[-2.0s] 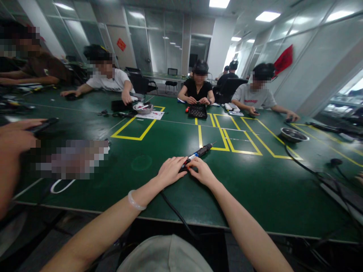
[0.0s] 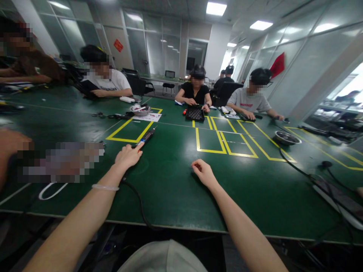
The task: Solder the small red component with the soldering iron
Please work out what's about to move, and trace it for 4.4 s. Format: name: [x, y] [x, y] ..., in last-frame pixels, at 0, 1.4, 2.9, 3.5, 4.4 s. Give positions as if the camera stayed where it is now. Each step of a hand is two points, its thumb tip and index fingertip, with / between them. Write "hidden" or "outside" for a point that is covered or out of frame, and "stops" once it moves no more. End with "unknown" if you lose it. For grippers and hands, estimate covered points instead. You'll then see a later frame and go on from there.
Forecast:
black and blue corded soldering iron: [142, 143] [133, 143] stops
left hand: [142, 150]/[142, 143] [164, 150]/[163, 149] [188, 173]/[187, 170] [187, 171]/[187, 169] [185, 171]/[187, 169]

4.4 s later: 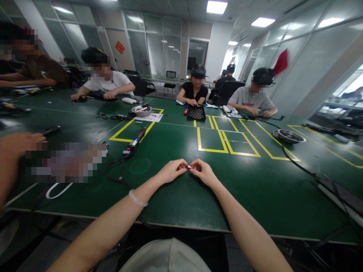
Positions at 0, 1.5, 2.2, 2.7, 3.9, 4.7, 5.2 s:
black and blue corded soldering iron: [135, 143] [135, 143] [136, 142] [146, 145] [190, 158] stops
left hand: [187, 170]/[188, 168] [184, 169]/[185, 170] [137, 151]/[129, 148] [149, 154]/[143, 151] [189, 173]/[186, 162] [189, 167]/[184, 163] [189, 168]/[186, 160]

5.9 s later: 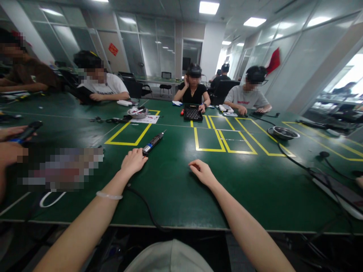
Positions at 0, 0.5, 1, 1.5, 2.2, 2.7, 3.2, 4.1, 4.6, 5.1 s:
black and blue corded soldering iron: [149, 147] [124, 145] [124, 146] [125, 146] [125, 146] [125, 146] [125, 146] [125, 146] [127, 146] [167, 151]
left hand: [147, 157]/[143, 152] [125, 155]/[120, 150] [125, 156]/[120, 152] [126, 153]/[121, 154] [125, 153]/[121, 155] [170, 160]/[173, 157] [188, 172]/[194, 159] [165, 152]/[165, 145] [131, 156]/[121, 154] [169, 164]/[163, 158]

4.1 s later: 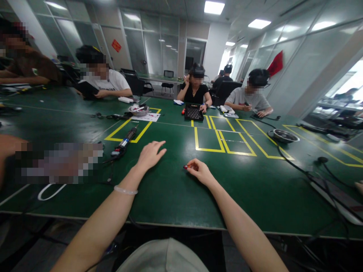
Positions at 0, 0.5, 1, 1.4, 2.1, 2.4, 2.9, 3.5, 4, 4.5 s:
black and blue corded soldering iron: [125, 142] [128, 142] [167, 149] [183, 157] [183, 158] [183, 158] [183, 158] [182, 156] [163, 150] [130, 144]
small red component: [185, 167] [185, 168] [184, 168] [183, 169] [181, 169] [181, 169] [181, 167] [177, 163] [159, 158] [146, 156]
left hand: [165, 150]/[165, 143] [131, 153]/[121, 150] [168, 162]/[163, 156] [181, 171]/[180, 160] [181, 172]/[180, 161] [181, 172]/[181, 161] [182, 170]/[180, 162] [180, 169]/[178, 160] [161, 161]/[158, 153] [130, 154]/[124, 149]

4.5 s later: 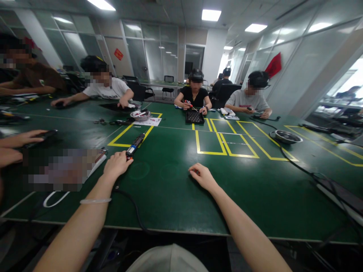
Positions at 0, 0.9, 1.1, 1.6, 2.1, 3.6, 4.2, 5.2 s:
small red component: [148, 160] [127, 157] [127, 158] [127, 158] [127, 157] [127, 157] [127, 155] [187, 169]
left hand: [132, 159]/[126, 154] [128, 158]/[125, 155] [129, 158]/[125, 155] [129, 159]/[125, 155] [129, 159]/[126, 156] [129, 160]/[126, 157] [129, 155]/[126, 155] [190, 173]/[190, 167]

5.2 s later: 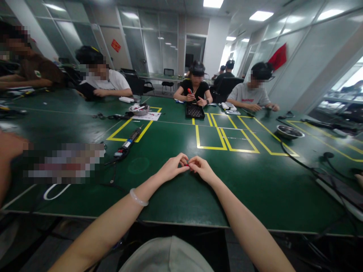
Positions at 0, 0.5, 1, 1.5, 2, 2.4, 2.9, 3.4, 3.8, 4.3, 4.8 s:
black and blue corded soldering iron: [128, 143] [128, 143] [128, 143] [127, 144] [147, 147] [176, 151] [188, 154] [190, 154] [189, 154] stops
left hand: [190, 168]/[189, 162] [188, 166]/[187, 164] [149, 151]/[147, 145] [128, 155]/[122, 151] [148, 159]/[143, 155] [177, 165]/[173, 158] [187, 170]/[185, 162] [191, 171]/[188, 155] [191, 164]/[188, 152] [191, 164]/[188, 151] [187, 164]/[188, 153]
right hand: [189, 165]/[190, 164] [189, 167]/[189, 165] [189, 167]/[190, 164] [189, 167]/[189, 164] [189, 166]/[189, 164] [190, 167]/[190, 164] [191, 167]/[192, 167] [192, 165]/[191, 167] [194, 163]/[192, 165] stops

